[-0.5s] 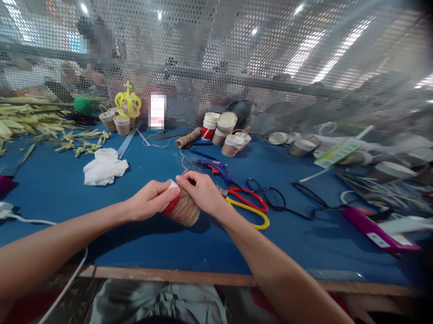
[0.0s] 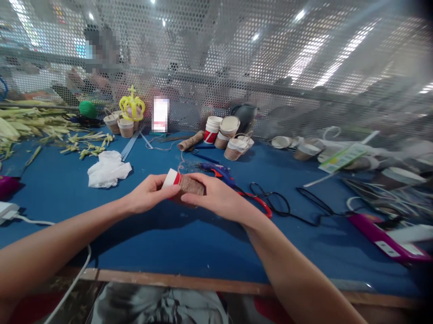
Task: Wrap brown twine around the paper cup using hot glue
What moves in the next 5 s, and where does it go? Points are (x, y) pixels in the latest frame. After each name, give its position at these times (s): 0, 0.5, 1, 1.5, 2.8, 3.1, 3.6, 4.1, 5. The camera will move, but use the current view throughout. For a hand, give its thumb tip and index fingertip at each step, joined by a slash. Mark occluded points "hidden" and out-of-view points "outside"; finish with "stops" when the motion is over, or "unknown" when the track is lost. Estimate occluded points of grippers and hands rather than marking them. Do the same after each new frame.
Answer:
twine-wrapped red and white paper cup: (184, 185) (180, 188) (177, 193) (176, 193) (170, 191) stops
blue hot glue gun: (219, 172) (219, 172) (217, 168) (217, 159) (204, 202) (203, 203) (203, 205) (203, 204) (209, 193)
left hand: (179, 188)/(184, 191) (182, 190)/(182, 191) (177, 179)/(177, 192) (175, 180)/(173, 196) (172, 174)/(181, 188) (172, 175)/(179, 188) stops
right hand: (182, 196)/(181, 180) (177, 204)/(180, 177) (213, 167)/(215, 169) (221, 172)/(221, 170) (199, 208)/(202, 209) (199, 209)/(199, 211) (201, 211)/(199, 212) (202, 210)/(200, 211) (203, 200)/(203, 202)

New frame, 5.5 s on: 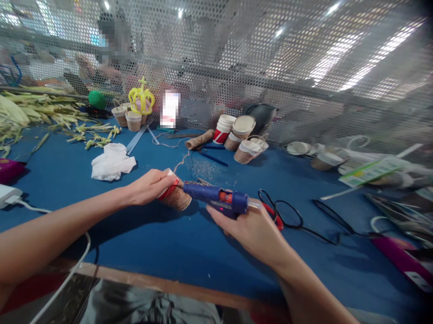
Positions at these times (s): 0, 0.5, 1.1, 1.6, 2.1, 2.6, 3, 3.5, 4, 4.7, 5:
twine-wrapped red and white paper cup: (175, 193) (176, 194) (174, 192) (175, 191) (174, 193) (175, 193) (175, 190) (175, 193) (177, 194) (181, 196) (184, 202)
blue hot glue gun: (219, 198) (220, 195) (213, 206) (208, 210) (216, 202) (217, 200) (208, 210) (219, 193) (233, 173) (224, 168) (228, 174)
brown twine strand: (178, 164) (178, 164) (178, 164) (178, 164) (178, 164) (178, 164) (178, 164) (178, 164) (178, 164) (178, 164) (188, 166)
left hand: (178, 178)/(180, 192) (177, 179)/(177, 194) (177, 175)/(184, 191) (177, 174)/(182, 190) (178, 176)/(184, 188) (177, 177)/(181, 190) (176, 174)/(178, 191) (177, 177)/(175, 192) (177, 177)/(170, 194) (179, 188)/(166, 202) (179, 192)/(167, 206)
right hand: (211, 203)/(216, 211) (210, 202)/(224, 219) (205, 213)/(205, 214) (205, 215)/(204, 219) (208, 210)/(208, 210) (208, 207)/(210, 211) (205, 217)/(207, 223) (211, 201)/(225, 217) (218, 185)/(223, 196) (222, 169)/(231, 177) (193, 165)/(182, 180)

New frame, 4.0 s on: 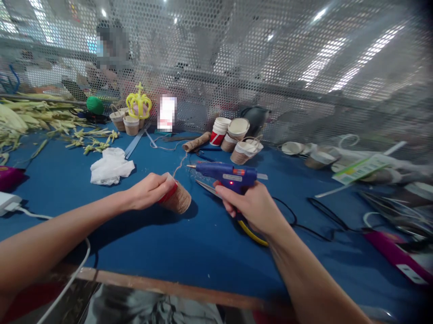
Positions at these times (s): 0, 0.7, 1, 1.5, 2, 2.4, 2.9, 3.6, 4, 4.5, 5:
twine-wrapped red and white paper cup: (175, 196) (179, 198) (182, 204) (181, 209) (182, 216) (183, 217) (183, 216) (178, 192) (181, 182) stops
blue hot glue gun: (229, 175) (221, 170) (224, 175) stops
brown twine strand: (179, 167) (179, 167) (185, 169) (191, 190) (189, 191) (189, 192) (189, 191) (182, 163) stops
left hand: (175, 180)/(169, 197) (177, 190)/(165, 204) (178, 194)/(166, 208) (183, 184)/(179, 202) (184, 189)/(176, 209) (184, 193)/(174, 213) (182, 195)/(171, 216) (174, 169)/(177, 187) (181, 194)/(184, 180) (181, 192)/(187, 183) (182, 202)/(187, 191)
right hand: (215, 186)/(220, 197) (219, 171)/(228, 178) (190, 167)/(181, 182) (196, 177)/(194, 183) (192, 178)/(192, 184) (189, 182)/(190, 188) (186, 185)/(188, 193) (193, 179)/(183, 184) (190, 179)/(186, 175) (189, 181)/(188, 173) (185, 191)/(187, 171)

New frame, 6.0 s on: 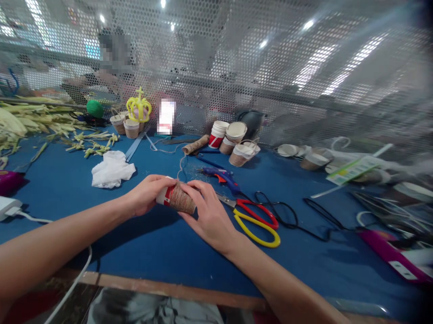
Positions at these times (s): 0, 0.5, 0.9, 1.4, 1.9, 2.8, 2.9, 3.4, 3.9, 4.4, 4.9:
blue hot glue gun: (223, 177) (220, 174) (223, 175) (227, 182) (220, 201) (221, 194) (219, 196) (213, 198) (209, 205) stops
right hand: (184, 209)/(181, 186) (218, 174)/(222, 168) (223, 182)/(225, 181) (217, 194)/(214, 196) (207, 210)/(216, 216) (208, 203)/(211, 212) (208, 203)/(208, 209) (206, 204)/(203, 206) (205, 210)/(204, 212) (204, 212)/(205, 213) (207, 209)/(204, 211)

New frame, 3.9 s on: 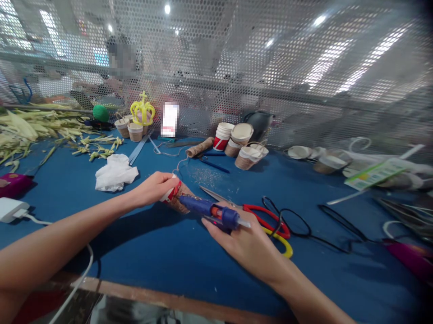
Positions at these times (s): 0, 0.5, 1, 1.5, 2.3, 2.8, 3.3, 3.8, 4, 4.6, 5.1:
blue hot glue gun: (212, 212) (215, 210) (215, 209) (219, 205) (221, 205) (212, 216) (222, 203) (223, 201) (220, 205) (212, 213) (239, 173)
right hand: (208, 217)/(207, 218) (207, 218)/(208, 219) (210, 215)/(207, 217) (215, 209)/(207, 213) (214, 210)/(209, 215) (209, 222)/(209, 224) (214, 209)/(211, 212) (215, 208)/(212, 215) (213, 210)/(209, 213) (206, 221)/(204, 219) (232, 181)/(235, 182)

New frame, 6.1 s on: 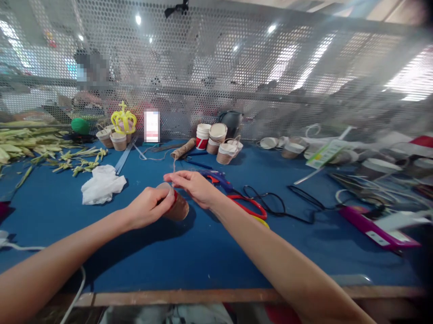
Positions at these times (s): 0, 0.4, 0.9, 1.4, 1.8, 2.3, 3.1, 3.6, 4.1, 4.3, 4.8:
twine-wrapped red and white paper cup: (174, 205) (178, 213) (181, 221) (181, 222) (182, 222) (182, 222) (180, 221) (180, 220) (173, 202) (174, 199) (175, 193)
brown twine strand: (174, 169) (185, 193) (185, 198) (185, 197) (184, 196) (185, 184) (185, 185) (185, 185) (177, 177) stops
left hand: (174, 196)/(166, 209) (177, 190)/(176, 203) (181, 196)/(179, 211) (181, 197)/(179, 213) (180, 201)/(177, 217) (178, 203)/(173, 219) (177, 198)/(173, 215) (178, 196)/(172, 213) (172, 181)/(171, 194) (172, 184)/(174, 191) (172, 201)/(180, 191)
right hand: (168, 174)/(164, 181) (187, 178)/(187, 185) (188, 182)/(189, 189) (185, 185)/(187, 193) (183, 189)/(186, 199) (180, 192)/(183, 200) stops

